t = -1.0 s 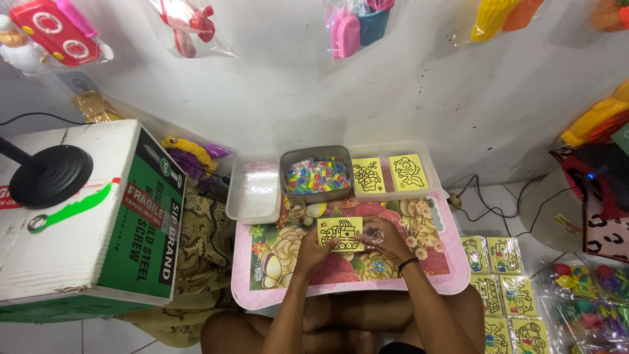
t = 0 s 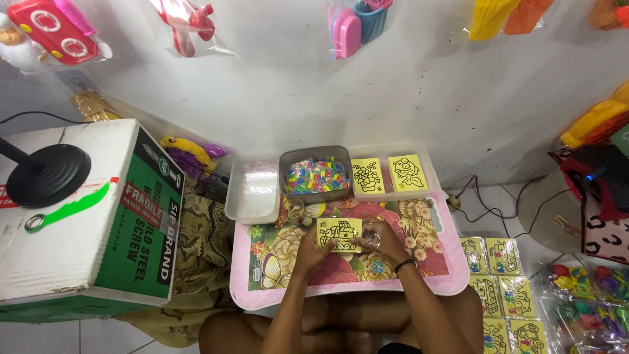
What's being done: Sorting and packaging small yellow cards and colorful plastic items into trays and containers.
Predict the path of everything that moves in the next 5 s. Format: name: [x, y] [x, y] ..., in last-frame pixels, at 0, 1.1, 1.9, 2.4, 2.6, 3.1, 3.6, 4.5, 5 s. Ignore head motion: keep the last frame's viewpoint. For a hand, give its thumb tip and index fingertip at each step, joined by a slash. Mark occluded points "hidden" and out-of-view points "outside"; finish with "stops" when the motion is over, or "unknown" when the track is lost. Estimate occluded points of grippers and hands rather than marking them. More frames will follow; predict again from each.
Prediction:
left hand: [338, 240]/[333, 235] [334, 239]/[331, 231] [329, 236]/[329, 225] stops
right hand: [353, 242]/[362, 240] [348, 243]/[357, 240] [374, 220]/[371, 229] [384, 213]/[376, 216] [392, 210]/[385, 219] [349, 197]/[335, 170] [337, 205]/[328, 185] [354, 200]/[340, 179] [352, 188]/[347, 187]

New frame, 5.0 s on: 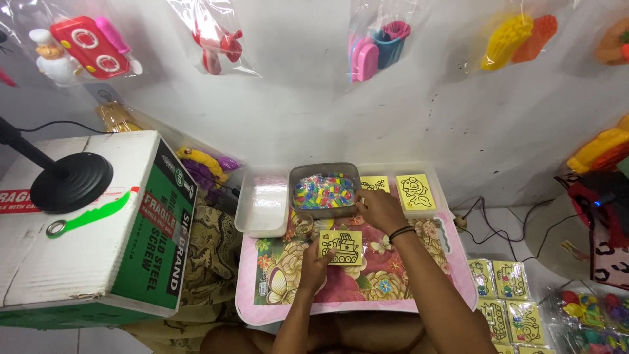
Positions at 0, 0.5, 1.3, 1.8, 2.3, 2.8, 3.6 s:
small clear packet of colorful pieces: hidden [375, 201] [383, 242] [392, 222] [354, 194] hidden hidden
right hand: [363, 206]/[358, 205] [373, 201]/[372, 196] [401, 239]/[401, 237] [403, 226]/[404, 223] [358, 194]/[357, 189] [349, 195]/[346, 194] [361, 196]/[361, 198]

